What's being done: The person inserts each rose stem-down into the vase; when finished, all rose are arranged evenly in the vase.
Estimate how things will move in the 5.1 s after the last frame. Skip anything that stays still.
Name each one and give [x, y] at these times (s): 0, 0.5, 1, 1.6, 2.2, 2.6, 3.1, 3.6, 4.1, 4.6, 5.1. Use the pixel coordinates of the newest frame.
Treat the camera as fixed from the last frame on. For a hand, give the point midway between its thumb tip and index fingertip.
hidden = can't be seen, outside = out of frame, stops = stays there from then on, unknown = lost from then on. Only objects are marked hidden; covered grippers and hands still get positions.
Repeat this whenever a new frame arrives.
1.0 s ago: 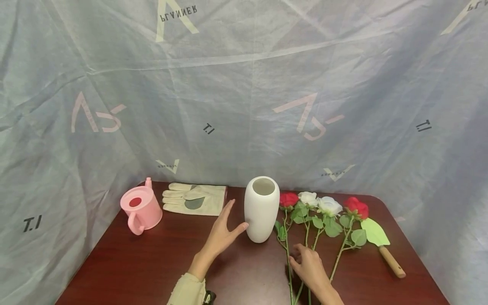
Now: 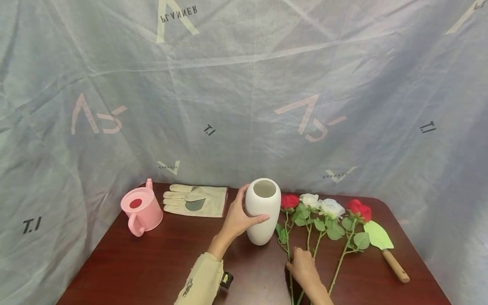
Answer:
red rose: [290, 202] [293, 202] [315, 188] [378, 214] [391, 233] [384, 235] [390, 226] [390, 205] [398, 177] [395, 154] [393, 147]
right hand: [292, 263] [294, 262] [302, 253] [325, 242] [330, 234] [331, 225] [334, 210] [321, 196] [317, 184] [304, 179] [301, 177]

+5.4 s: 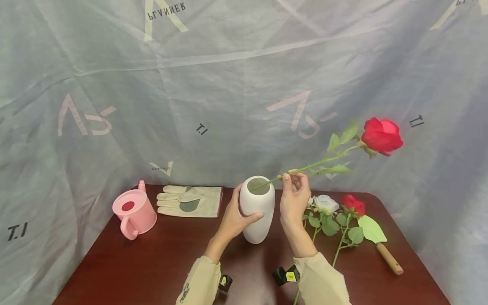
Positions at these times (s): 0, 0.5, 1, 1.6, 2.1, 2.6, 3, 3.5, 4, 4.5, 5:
red rose: [381, 136] [346, 116] [303, 101] [214, 115] [229, 150] [236, 154] stops
right hand: [291, 173] [277, 177] [270, 179] [256, 183] [264, 179] [304, 190] [334, 224] [338, 252] [345, 258] [335, 258] [343, 256]

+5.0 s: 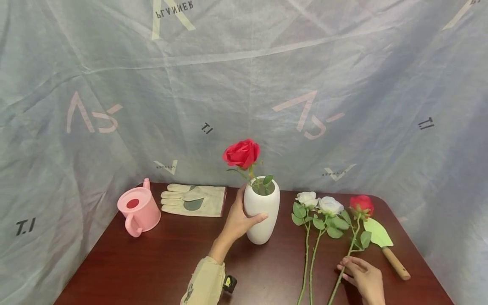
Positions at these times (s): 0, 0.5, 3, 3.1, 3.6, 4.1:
red rose: [361, 206] [380, 193] [410, 217] [408, 216] [417, 188] [426, 163]
right hand: [348, 259] [348, 251] [354, 223] [353, 219] [344, 188] [327, 173]

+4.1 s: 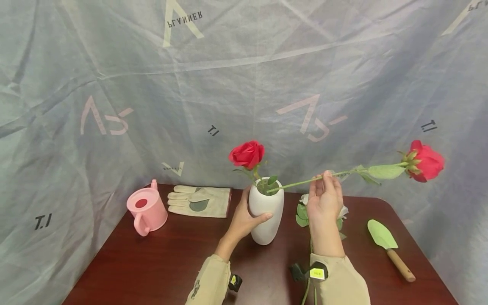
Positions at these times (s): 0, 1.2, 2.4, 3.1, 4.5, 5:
red rose: [424, 162] [363, 119] [336, 128] [313, 132] [299, 153] [299, 153]
right hand: [330, 173] [289, 177] [283, 176] [276, 180] [335, 254] [322, 251]

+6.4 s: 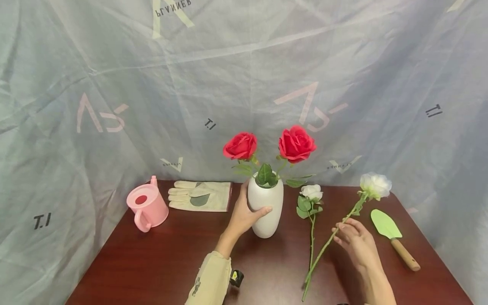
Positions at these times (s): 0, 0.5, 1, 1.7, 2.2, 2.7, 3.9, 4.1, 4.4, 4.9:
large white rose: [375, 186] [398, 184] [434, 219] [447, 234] [447, 234] [448, 232] [415, 202] [412, 198] [402, 187] [384, 165]
right hand: [343, 223] [348, 215] [351, 209] [358, 203] [354, 198] [349, 194] [320, 183] [316, 180] [308, 178] [301, 174]

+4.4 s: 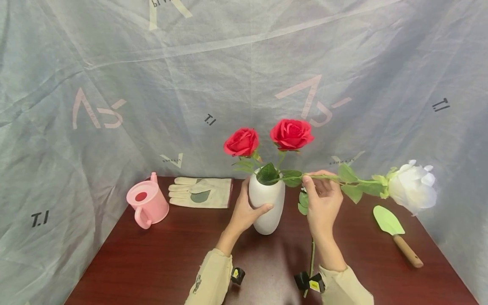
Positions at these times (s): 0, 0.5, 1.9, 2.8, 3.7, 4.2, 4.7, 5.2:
large white rose: [412, 186] [393, 163] [394, 160] [371, 145] [320, 153] [310, 154] stops
right hand: [311, 176] [304, 172] [324, 172] [311, 167] [288, 176] [284, 180] [315, 197] [325, 233]

